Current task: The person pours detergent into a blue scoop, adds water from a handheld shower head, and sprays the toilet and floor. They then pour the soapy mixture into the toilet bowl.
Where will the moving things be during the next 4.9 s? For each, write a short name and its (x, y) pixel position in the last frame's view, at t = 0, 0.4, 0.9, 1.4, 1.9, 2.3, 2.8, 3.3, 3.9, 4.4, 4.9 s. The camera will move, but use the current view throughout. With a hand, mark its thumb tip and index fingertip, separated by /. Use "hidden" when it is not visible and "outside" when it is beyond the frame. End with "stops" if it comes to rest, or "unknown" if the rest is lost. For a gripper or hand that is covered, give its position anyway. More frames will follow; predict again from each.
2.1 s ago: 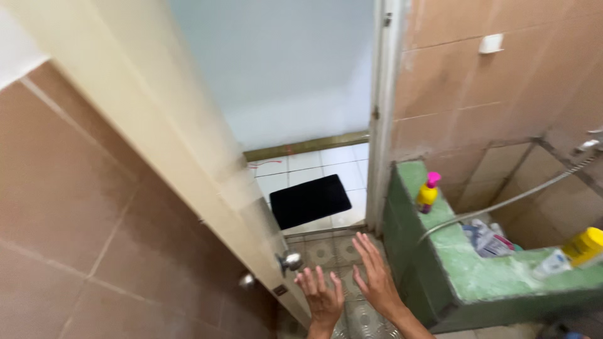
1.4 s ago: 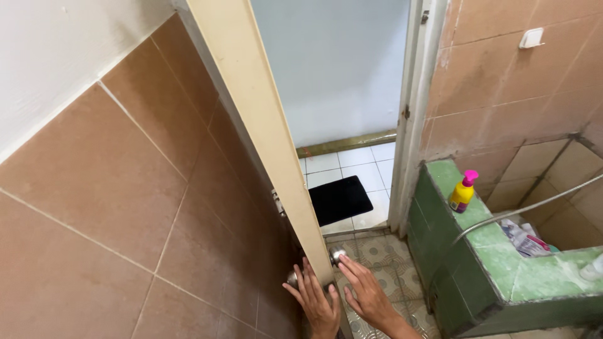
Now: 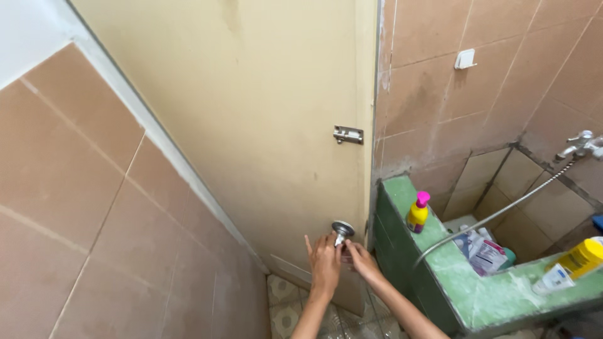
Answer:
cream bathroom door: (259, 137) (247, 108) (250, 85) (248, 71) (247, 68) (244, 59) (245, 51) (249, 49) (267, 53) (272, 57) (278, 54)
left hand: (339, 244)/(335, 232) (348, 220)/(343, 207) (347, 195)/(342, 181) (343, 182)/(343, 184) (353, 174)/(347, 189) (349, 170)/(348, 182) (349, 166)/(348, 178) (347, 163)/(346, 176) (346, 168)/(340, 179) (345, 167)/(348, 175) (349, 169)/(333, 171)
right hand: (348, 239)/(343, 244) (353, 212)/(342, 218) (351, 183)/(343, 196) (339, 179)/(341, 193) (346, 191)/(353, 185) (341, 183)/(349, 176) (341, 180)/(349, 175) (338, 173)/(346, 169) (335, 167)/(346, 167) (339, 169)/(347, 173) (342, 159)/(351, 166)

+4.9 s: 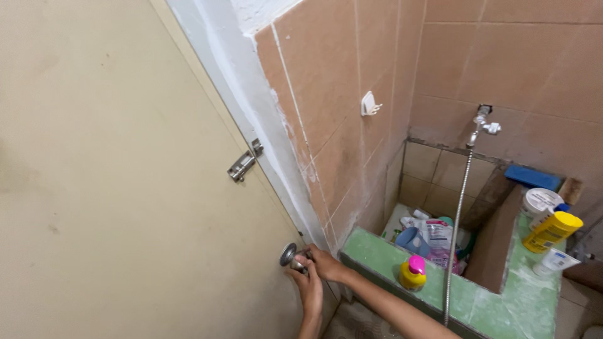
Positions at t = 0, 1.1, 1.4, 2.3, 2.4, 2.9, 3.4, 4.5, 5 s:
cream bathroom door: (127, 198) (240, 192) (240, 192) (240, 192) (240, 192) (240, 192) (240, 192) (240, 192) hidden
yellow bottle with pink pump: (413, 274) (410, 274) (425, 264) (590, 174) (577, 179) (555, 189) stops
left hand: (308, 258)/(287, 268) (403, 277)/(395, 258) (408, 271)/(404, 249) (525, 203)/(524, 190) (516, 206)/(515, 193) (494, 210)/(493, 198) (483, 211)/(481, 198) (388, 246)/(382, 224) (391, 238)/(385, 219)
right hand: (297, 257)/(305, 251) (407, 273)/(405, 259) (421, 262)/(422, 247) (580, 171)/(578, 156) (567, 176)/(566, 161) (548, 183)/(548, 171) (542, 186)/(541, 172) (440, 214)/(446, 195) (417, 214)/(426, 197)

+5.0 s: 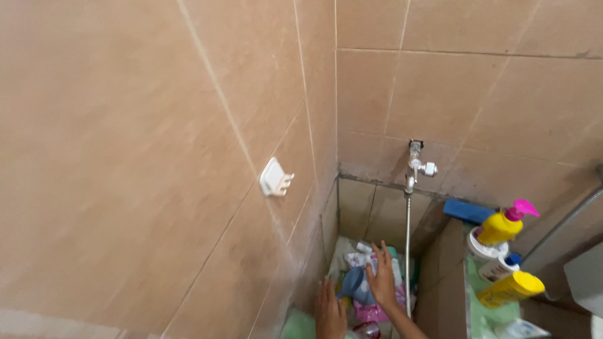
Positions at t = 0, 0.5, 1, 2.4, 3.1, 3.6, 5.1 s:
blue plastic scoop: (357, 284) (357, 284) (357, 284) (359, 250) (426, 303) (527, 332) outside
left hand: (340, 296)/(330, 273) (344, 281)/(334, 261) (340, 279)/(332, 262) (340, 267)/(330, 249) (401, 334)/(385, 318) outside outside/(584, 311)
right hand: (366, 262)/(372, 240) (356, 277)/(352, 256) (358, 268)/(353, 255) (375, 270)/(374, 262) outside/(466, 333) outside outside

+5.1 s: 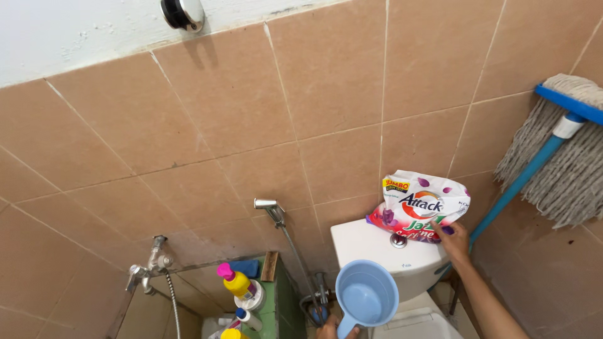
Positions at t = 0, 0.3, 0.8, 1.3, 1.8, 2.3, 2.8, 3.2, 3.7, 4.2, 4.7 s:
blue plastic scoop: (367, 294) (360, 295) (355, 290) (362, 298) (360, 304) (360, 305) (352, 319) outside outside outside outside
Attack detergent bag: (419, 209) (422, 211) (439, 218) (438, 275) (431, 297) (422, 298) (403, 304) (369, 335) outside outside outside
left hand: (359, 324)/(344, 322) (353, 327)/(336, 322) (347, 325)/(331, 324) (354, 330)/(337, 329) (350, 332)/(336, 334) (348, 335)/(336, 332) outside outside outside outside outside
right hand: (427, 217)/(433, 216) (435, 221)/(441, 221) (471, 212)/(483, 215) (464, 254)/(476, 247) (442, 271)/(446, 263) (425, 273)/(410, 261) (405, 280)/(389, 272) (369, 312)/(353, 306) outside outside outside

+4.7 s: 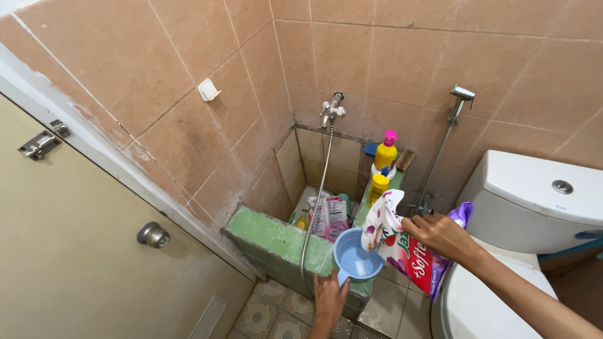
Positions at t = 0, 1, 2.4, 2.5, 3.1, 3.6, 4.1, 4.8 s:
Attack detergent bag: (410, 245) (402, 240) stops
left hand: (349, 278)/(335, 268) (357, 238)/(352, 235) (358, 233)/(354, 232) (358, 233)/(354, 232) (360, 232)/(356, 234) (356, 233)/(353, 233) (363, 234)/(358, 236) (359, 236)/(355, 238)
right hand: (416, 230)/(409, 222) (418, 234)/(413, 228) (408, 229)/(397, 224) (406, 228)/(396, 222) (403, 225)/(393, 218) (402, 224)/(391, 218) (403, 224)/(394, 217) (392, 225)/(384, 219)

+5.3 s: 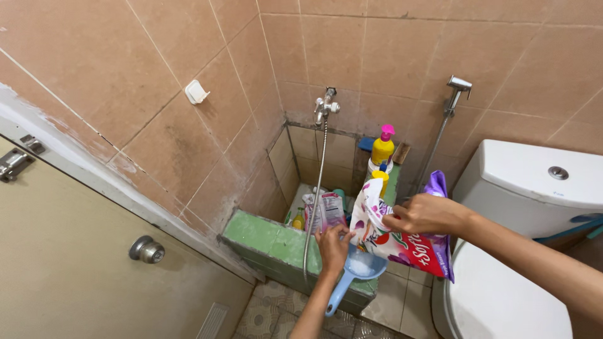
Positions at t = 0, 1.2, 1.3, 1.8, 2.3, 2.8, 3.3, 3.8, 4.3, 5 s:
Attack detergent bag: (401, 234) (420, 247) (426, 246) (449, 240) (527, 190) (571, 143) stops
chrome handheld sprayer: (459, 89) (459, 89) (459, 89) (459, 89) (459, 89) (459, 89) (459, 89) (459, 89) (450, 99) (466, 84)
left hand: (354, 232)/(348, 233) (374, 228)/(370, 228) (379, 224)/(376, 225) (413, 209)/(410, 210) (504, 148)/(510, 148) (545, 101)/(552, 99) (541, 116)/(566, 90) (449, 160)/(454, 130) (410, 175)/(407, 150) (362, 199)/(357, 178)
right hand: (408, 222)/(393, 214) (454, 255)/(461, 247) (460, 257)/(472, 249) (478, 257)/(487, 241) (539, 213)/(542, 213) (581, 157)/(581, 161) (579, 154)/outside (464, 118)/(490, 97) (438, 105)/(446, 103) (454, 89)/(456, 87)

